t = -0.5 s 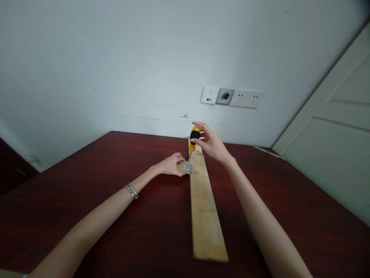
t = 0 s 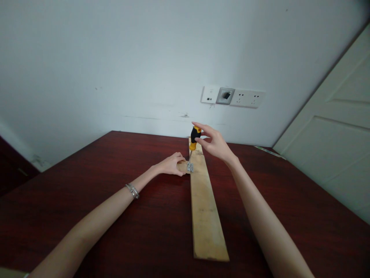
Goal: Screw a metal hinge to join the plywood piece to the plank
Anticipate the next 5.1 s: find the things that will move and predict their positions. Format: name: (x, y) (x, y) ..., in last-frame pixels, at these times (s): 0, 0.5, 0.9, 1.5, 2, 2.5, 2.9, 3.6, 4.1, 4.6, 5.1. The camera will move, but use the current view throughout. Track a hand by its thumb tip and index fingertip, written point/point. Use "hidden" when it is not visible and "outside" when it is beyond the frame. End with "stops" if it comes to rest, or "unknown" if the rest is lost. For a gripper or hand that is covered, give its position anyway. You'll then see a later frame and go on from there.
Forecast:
yellow and black screwdriver: (194, 140) (194, 140) (193, 141) (194, 140) (195, 144) (196, 139) (196, 138) (204, 137) (197, 140) stops
right hand: (196, 139)/(191, 123) (195, 139)/(191, 125) (195, 140)/(190, 124) (196, 138)/(191, 124) (192, 139)/(192, 130) (196, 140)/(193, 123) (197, 136)/(198, 121) (206, 135)/(210, 117) (198, 138)/(200, 120) (197, 139)/(198, 122) (197, 139)/(198, 122)

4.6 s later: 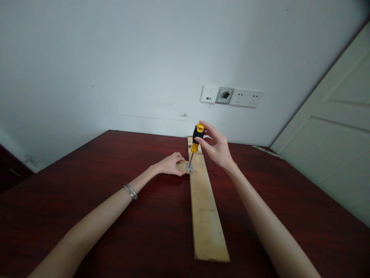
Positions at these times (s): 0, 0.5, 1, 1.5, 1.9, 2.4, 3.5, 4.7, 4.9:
right hand: (197, 139)/(198, 122) (197, 139)/(198, 122) (197, 139)/(198, 123) (194, 143)/(196, 130) (202, 140)/(197, 127) stops

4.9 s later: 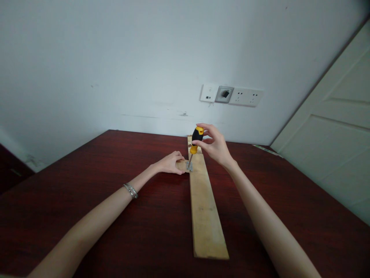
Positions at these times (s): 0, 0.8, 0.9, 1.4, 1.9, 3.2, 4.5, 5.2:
yellow and black screwdriver: (196, 142) (193, 144) (193, 144) (193, 144) (194, 144) (197, 142) (208, 160) (207, 160)
left hand: (183, 173)/(186, 163) (183, 173)/(186, 163) (183, 173)/(186, 163) (183, 173)/(186, 163) (182, 173)/(186, 163) (183, 174)/(186, 163) (191, 146)/(185, 152) (194, 146)/(194, 151)
right hand: (194, 142)/(196, 126) (195, 141)/(193, 127) (192, 142)/(192, 129) (197, 137)/(193, 129) (195, 139)/(193, 130) (197, 136)/(199, 125) (204, 147)/(205, 150) (205, 145)/(206, 147)

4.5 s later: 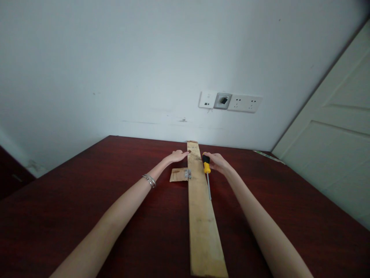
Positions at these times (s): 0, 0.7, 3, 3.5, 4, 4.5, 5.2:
yellow and black screwdriver: (207, 168) (207, 167) (224, 124) (208, 126) (203, 128) stops
long wooden plank: (201, 207) (201, 204) hidden (201, 192) stops
left hand: (190, 152)/(184, 159) (194, 153)/(193, 157) unknown
right hand: (203, 153)/(204, 157) (204, 151)/(205, 153) (234, 109)/(233, 97) (212, 119)/(218, 99) (205, 122)/(211, 103) (203, 125)/(209, 104) (202, 125)/(208, 106)

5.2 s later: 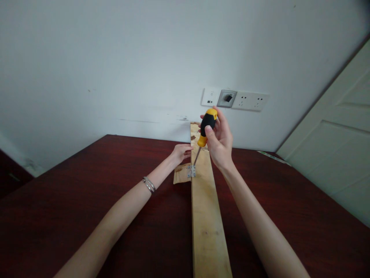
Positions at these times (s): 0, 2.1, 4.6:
yellow and black screwdriver: (205, 133) (203, 144) (201, 143)
right hand: (207, 127)/(214, 106) (205, 137)/(206, 128) (205, 137)/(202, 124)

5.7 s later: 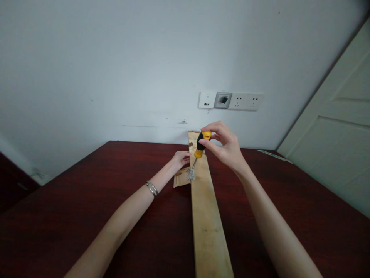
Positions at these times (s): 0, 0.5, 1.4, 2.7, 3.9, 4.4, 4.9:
right hand: (202, 141)/(202, 133) (198, 144)/(199, 134) (197, 143)/(197, 134) (196, 142)/(194, 131) (199, 142)/(194, 131) (194, 148)/(196, 132) (193, 147)/(198, 126)

